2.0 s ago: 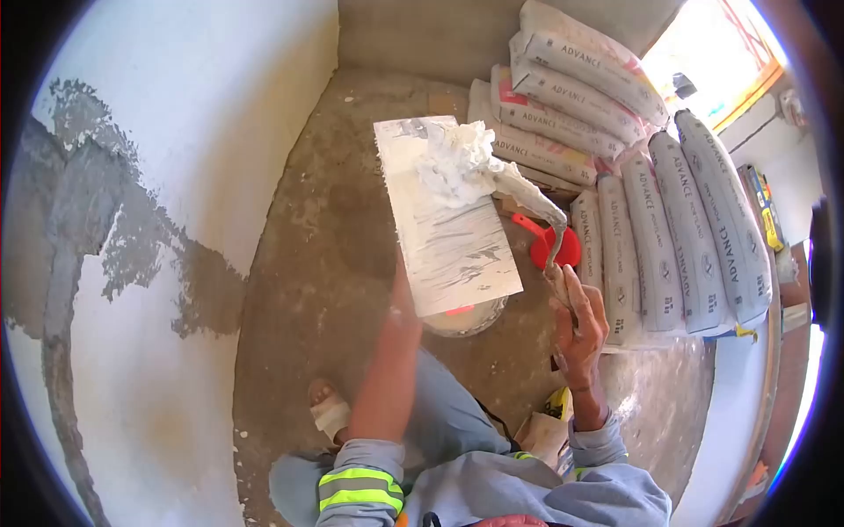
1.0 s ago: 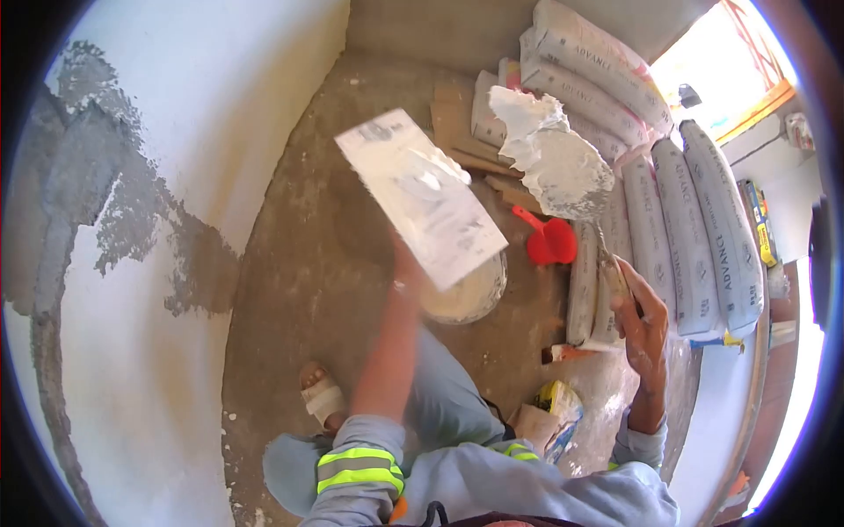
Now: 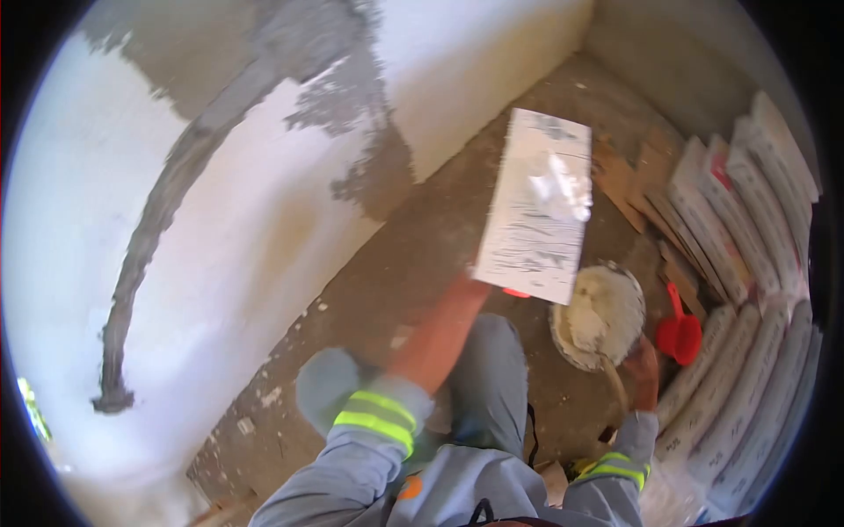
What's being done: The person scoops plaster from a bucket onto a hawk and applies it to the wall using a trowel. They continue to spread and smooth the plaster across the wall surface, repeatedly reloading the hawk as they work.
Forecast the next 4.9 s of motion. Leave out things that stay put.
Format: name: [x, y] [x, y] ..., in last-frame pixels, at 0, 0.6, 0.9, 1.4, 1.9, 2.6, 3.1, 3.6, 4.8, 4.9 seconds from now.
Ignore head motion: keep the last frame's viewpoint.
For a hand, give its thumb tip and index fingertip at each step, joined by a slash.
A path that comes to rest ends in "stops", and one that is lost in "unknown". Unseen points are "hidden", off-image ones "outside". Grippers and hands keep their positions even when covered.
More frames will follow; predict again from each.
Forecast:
rectangular finishing trowel with orange handle: [537, 207] [529, 208] [505, 227] [432, 199] [452, 164] [439, 195] [387, 180] [393, 212] [413, 198] [410, 191]
bucket of white plaster: [597, 316] [630, 394] stops
left hand: [503, 182]/[520, 176] [498, 184]/[516, 180] [441, 217]/[466, 210] [376, 179]/[405, 176] [314, 164]/[333, 177] [387, 232]/[391, 240] [379, 239]/[380, 243] [382, 241]/[381, 247] [329, 292]/[333, 290] [333, 291]/[336, 289]
right hand: [639, 335]/[626, 328] [654, 389]/[658, 372] [522, 280]/[527, 225] [446, 223]/[457, 178] [454, 181]/[457, 159] [439, 193]/[442, 192] [389, 180]/[390, 188] [394, 212]/[390, 211] [416, 202]/[412, 200] [411, 194]/[408, 195]

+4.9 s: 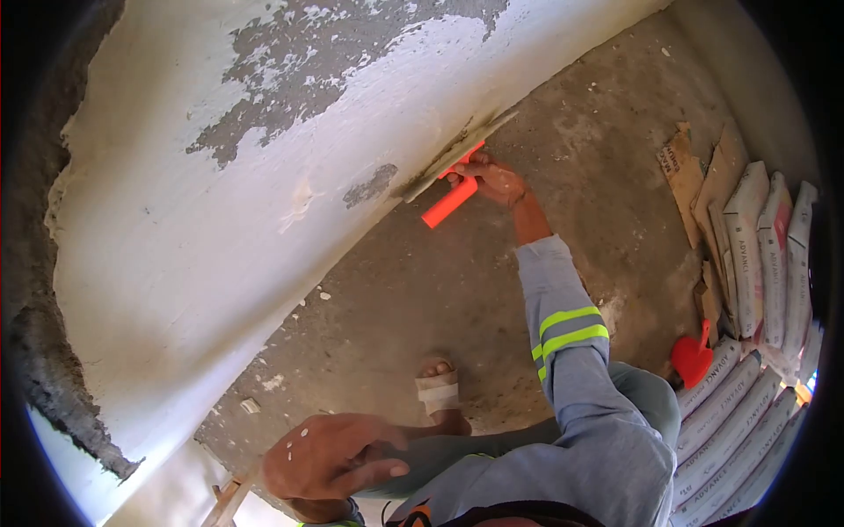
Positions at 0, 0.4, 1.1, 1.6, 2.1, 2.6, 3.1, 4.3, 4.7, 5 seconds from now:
rectangular finishing trowel with orange handle: [458, 161] [505, 133] [467, 163] [448, 141] [460, 231] [414, 205] [466, 211] [501, 163] [299, 239] [523, 168]
left hand: [401, 470]/[396, 445] [428, 403]/[423, 394] [390, 400]/[381, 385] [404, 404]/[391, 386] [389, 404]/[373, 393] [364, 430]/[357, 417] [388, 416]/[374, 401] [386, 379]/[367, 364] [396, 372]/[375, 358] [431, 396]/[407, 380]
right hand: [460, 167]/[453, 165] [530, 151]/[495, 131] [467, 172]/[459, 165] [465, 159]/[451, 147] [470, 233]/[464, 220] [416, 216]/[412, 208] [534, 211]/[495, 187] [501, 188]/[499, 179] [359, 241]/[352, 230] [512, 184]/[522, 176]

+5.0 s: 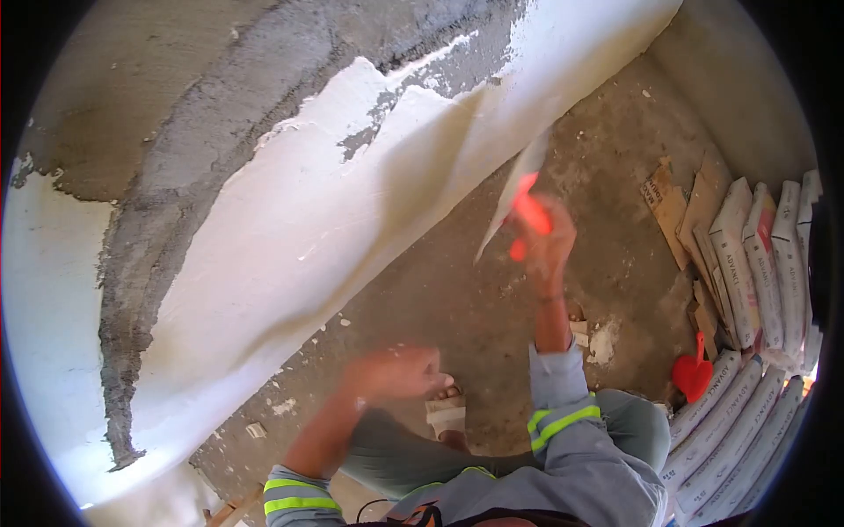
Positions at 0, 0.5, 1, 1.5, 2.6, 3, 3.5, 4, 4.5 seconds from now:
rectangular finishing trowel with orange handle: [516, 194] [374, 257] [455, 154] [338, 230] [280, 284] [511, 126] [548, 111] [448, 196] [540, 15]
left hand: [449, 381]/[427, 374] [462, 386]/[450, 370] [487, 373]/[464, 362] [482, 388]/[472, 379] [472, 406]/[465, 394] [463, 386]/[452, 366] [481, 372]/[458, 359] [503, 366]/[482, 355] [479, 356]/[456, 350]
right hand: [509, 205]/[516, 200] [410, 259]/[412, 246] [488, 165]/[488, 155] [390, 237]/[401, 221] [332, 286]/[329, 275] [536, 137]/[551, 122] [571, 124]/[581, 111] [466, 206]/[482, 195] [573, 39]/[581, 32]

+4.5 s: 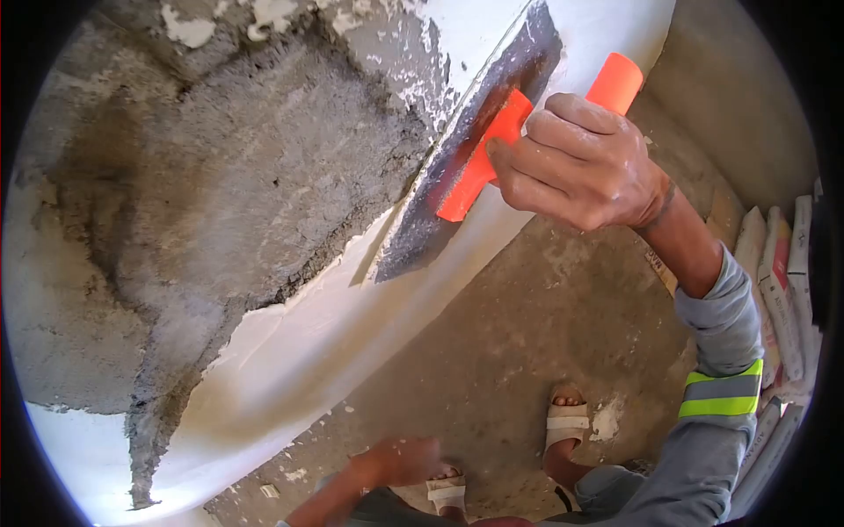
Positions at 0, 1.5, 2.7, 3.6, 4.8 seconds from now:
rectangular finishing trowel with orange handle: [468, 148] [395, 309] [444, 245] [453, 322] [424, 353]
left hand: [446, 469]/[429, 460] [459, 476]/[440, 460] [465, 507]/[452, 489] [411, 518]/[395, 503] [406, 514]/[392, 498]
right hand: [517, 167]/[521, 165] [437, 303]/[449, 290] [460, 282]/[465, 279] [456, 328]/[450, 325] [422, 361]/[418, 352]

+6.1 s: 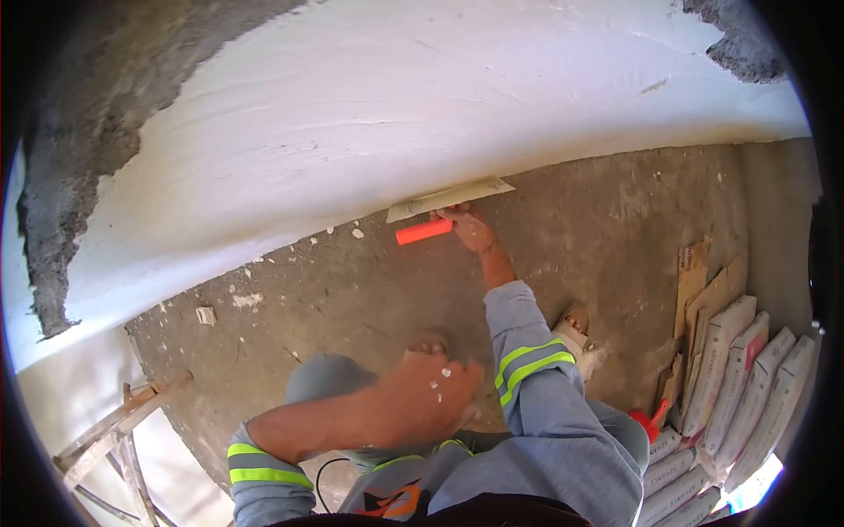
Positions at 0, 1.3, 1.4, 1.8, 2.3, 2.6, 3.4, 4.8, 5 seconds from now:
rectangular finishing trowel with orange handle: [448, 202] [413, 206] [416, 199] [569, 211] [493, 187] [599, 145] [738, 263] [766, 124] [741, 119]
left hand: [471, 414]/[458, 385] [454, 397]/[455, 378] [442, 389]/[445, 373] [455, 371]/[451, 359] [469, 400]/[464, 373] [468, 349]/[467, 335] [520, 355]/[508, 333] [716, 338]/[712, 301] [719, 334]/[717, 298]
right hand: [444, 212]/[438, 205] [403, 217]/[399, 210] [407, 210]/[400, 205] [612, 227]/[593, 201] [487, 197]/[482, 191] [618, 153]/[597, 148] [727, 286]/[727, 260] [766, 139]/[756, 143] [751, 145]/[739, 146]

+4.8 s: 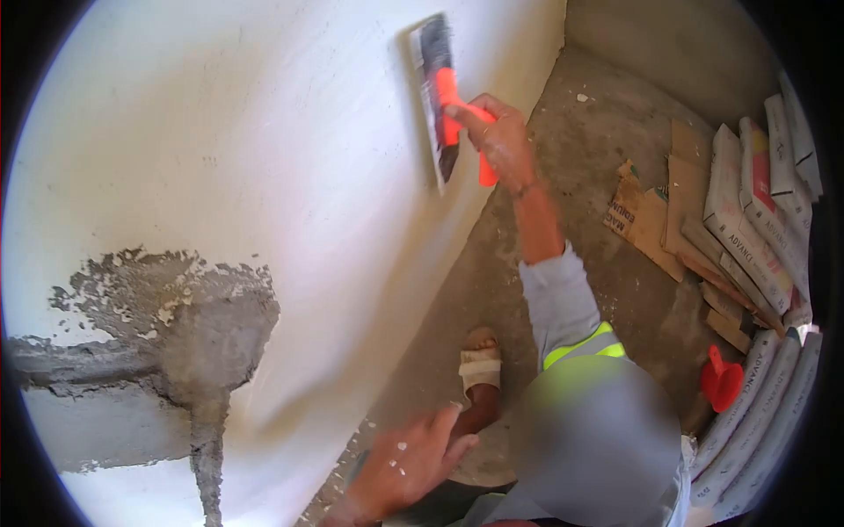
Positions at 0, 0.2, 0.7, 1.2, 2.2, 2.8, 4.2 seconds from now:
rectangular finishing trowel with orange handle: [438, 103] [344, 266] [349, 228] [334, 271] [437, 62] [435, 99] [436, 306]
left hand: [476, 441]/[455, 415] [483, 434]/[462, 407] [481, 427]/[458, 397] [494, 429]/[470, 399] [463, 435]/[440, 407] [457, 446]/[433, 418] [516, 486]/[488, 476]
right hand: [451, 122]/[462, 132] [386, 245]/[406, 234] [400, 210]/[417, 197] [394, 248]/[405, 225] [440, 72]/[459, 90] [446, 119]/[459, 128] [431, 340]/[429, 321]

